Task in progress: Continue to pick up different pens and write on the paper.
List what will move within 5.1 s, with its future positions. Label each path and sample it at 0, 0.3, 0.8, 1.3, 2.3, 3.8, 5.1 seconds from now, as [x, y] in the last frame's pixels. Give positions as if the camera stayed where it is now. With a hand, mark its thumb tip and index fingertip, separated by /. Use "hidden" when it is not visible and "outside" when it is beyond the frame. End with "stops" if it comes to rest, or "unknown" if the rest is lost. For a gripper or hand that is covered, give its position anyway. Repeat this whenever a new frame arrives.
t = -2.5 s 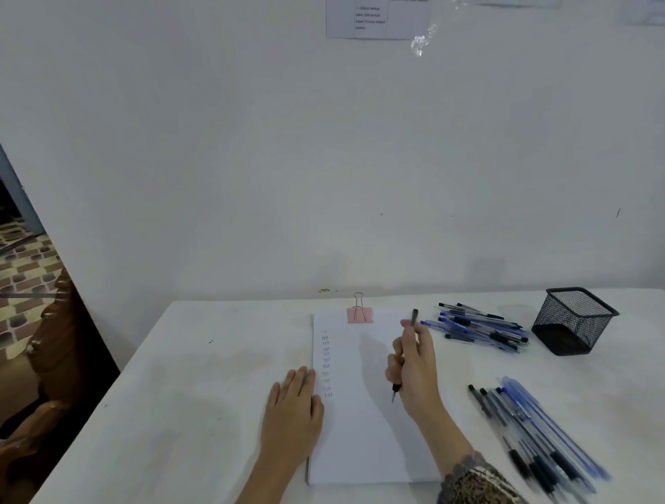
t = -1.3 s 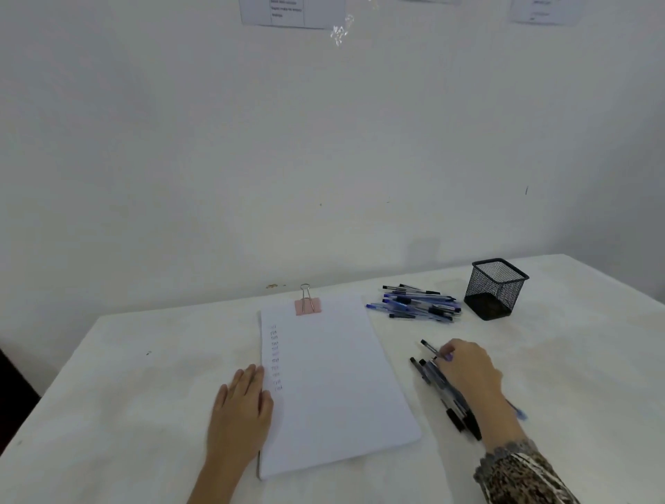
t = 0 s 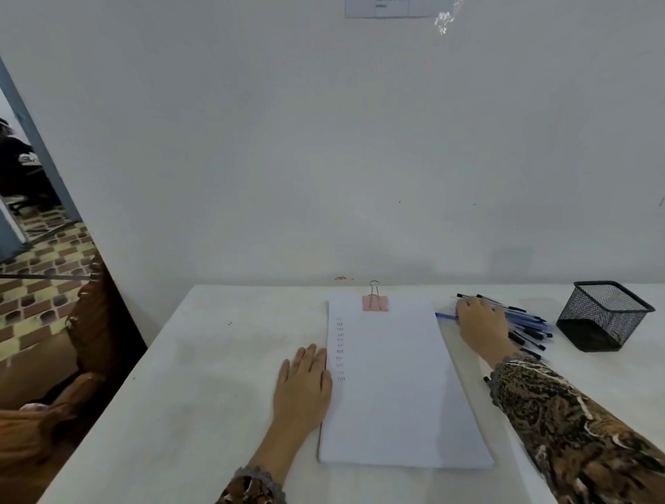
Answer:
blue ballpoint pen: [480, 315] [467, 267] [381, 351] [386, 358] [366, 356] [432, 367] hidden
blue ballpoint pen: [452, 318] [452, 318] [452, 318] [452, 318] [452, 318] [452, 318] [475, 343]
right hand: [466, 312]/[463, 302] [453, 258]/[445, 272] [398, 315]/[375, 310] [355, 359]/[370, 361] [346, 368]/[359, 369] [444, 348]/[431, 340] [481, 340]/[472, 337]

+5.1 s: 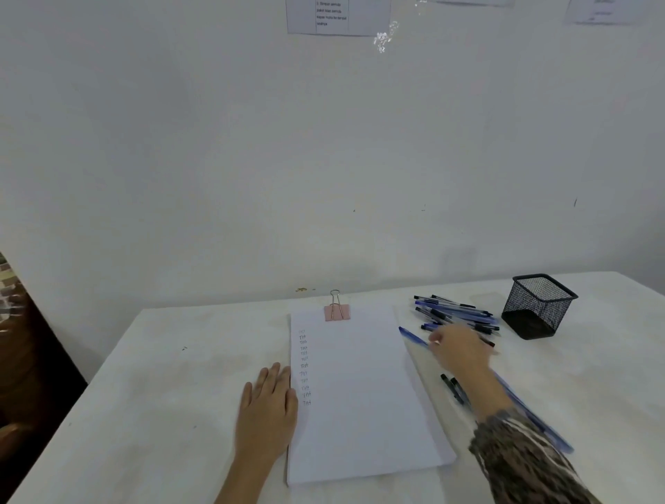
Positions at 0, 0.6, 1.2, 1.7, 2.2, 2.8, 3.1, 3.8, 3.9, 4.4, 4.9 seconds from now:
blue ballpoint pen: [428, 346] [408, 309] [340, 360] [343, 369] [330, 380] [333, 381] [334, 381] [367, 372] [368, 372] [423, 363] [478, 391]
right hand: [438, 339]/[430, 337] [440, 277]/[413, 299] [366, 339]/[326, 336] [315, 372]/[330, 373] [310, 390]/[327, 393] [313, 389]/[329, 392] [316, 387]/[331, 392] [392, 345]/[365, 358] [387, 348]/[367, 353] [423, 339]/[415, 331] [484, 387]/[477, 372]

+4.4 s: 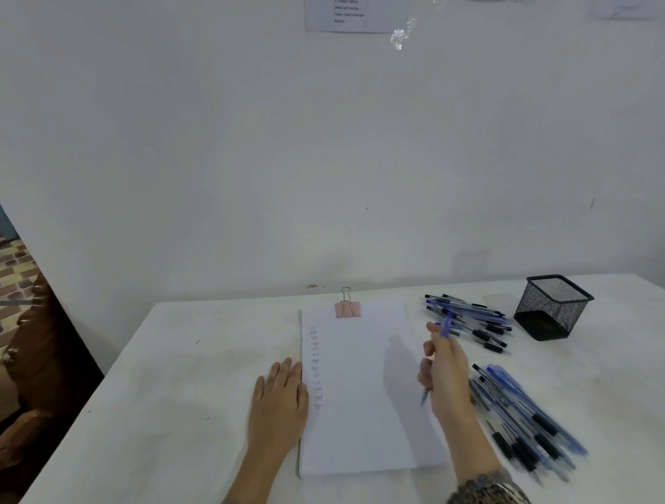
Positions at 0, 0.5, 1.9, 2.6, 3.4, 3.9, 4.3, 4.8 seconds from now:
blue ballpoint pen: [435, 361] [490, 390] [495, 402] stops
black-grip clear pen: [474, 340] [474, 340] [355, 366] [350, 381] [339, 381] [339, 379] [359, 375] [375, 369]
right hand: [435, 337]/[426, 329] [496, 387]/[489, 372] [376, 341]/[336, 345] [327, 400]/[345, 396] [318, 398]/[336, 398] [323, 395]/[338, 396] [322, 384]/[348, 392] [374, 345]/[362, 343]

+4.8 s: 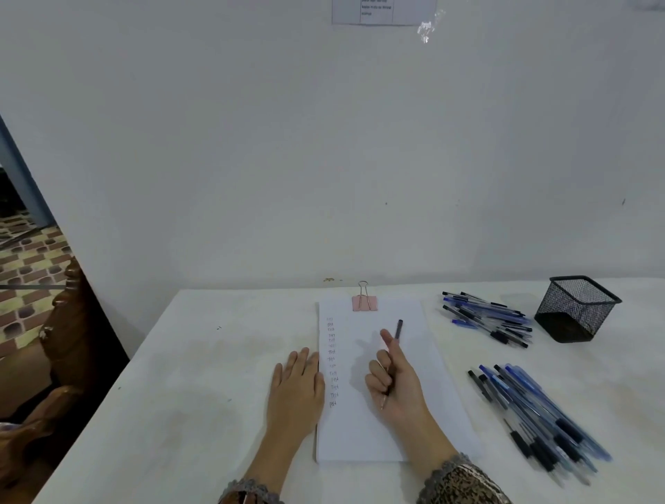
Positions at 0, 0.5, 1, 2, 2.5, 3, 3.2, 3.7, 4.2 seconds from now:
black-grip clear pen: [393, 362] [455, 346] [518, 391] stops
black-grip clear pen: hidden hidden hidden [420, 328] [371, 364] [364, 378] [355, 377] [358, 376] [361, 377]
right hand: [392, 339]/[380, 336] [452, 339]/[438, 339] [505, 357]/[506, 349] [452, 302]/[432, 310] [361, 341]/[348, 357] [340, 397]/[361, 396] [332, 397]/[353, 398] [336, 396]/[354, 399] [339, 393]/[358, 394]

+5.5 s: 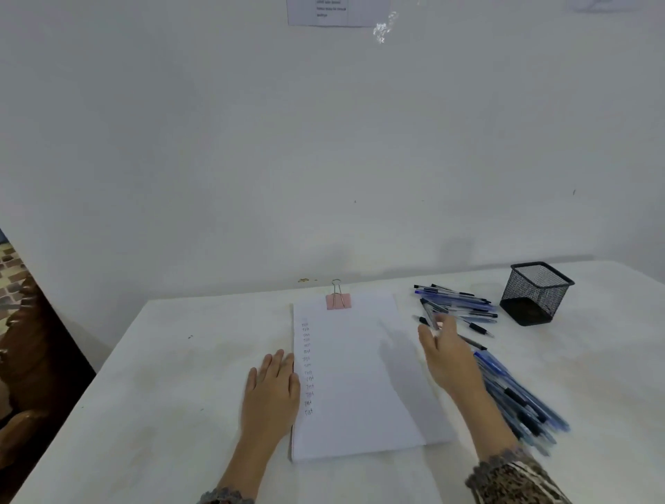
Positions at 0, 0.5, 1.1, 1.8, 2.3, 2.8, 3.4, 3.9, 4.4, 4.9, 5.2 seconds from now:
black-grip clear pen: [436, 330] [498, 369] [495, 369] stops
black-grip clear pen: [460, 338] [460, 338] [421, 290] [374, 338] [363, 355] [341, 368] [329, 385] [332, 384] [335, 384] [348, 379] [362, 365]
right hand: [429, 325]/[430, 323] [475, 341]/[477, 338] [412, 282]/[411, 273] [356, 347]/[365, 342] [397, 330]/[379, 362] [316, 359]/[313, 370] [310, 403]/[329, 401] [316, 400]/[334, 400] [319, 399]/[336, 400] [319, 397]/[343, 394] [375, 342]/[354, 355]

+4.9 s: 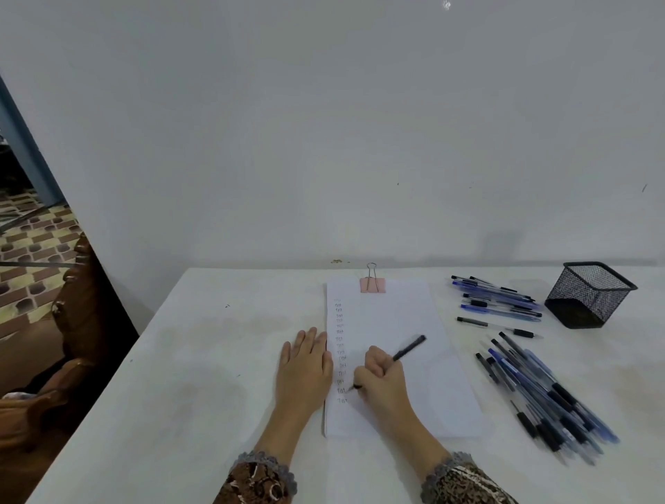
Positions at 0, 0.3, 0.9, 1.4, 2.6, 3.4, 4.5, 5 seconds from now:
black-grip clear pen: [388, 363] [401, 351] [477, 329] hidden hidden hidden hidden hidden
black-grip clear pen: [499, 327] [499, 327] [499, 327] [501, 328] [391, 357] [377, 375] stops
right hand: [353, 377]/[380, 376] [413, 329]/[391, 340] [474, 317]/[463, 324] [510, 321]/[505, 324] [406, 329]/[373, 326] [349, 392]/[371, 394] stops

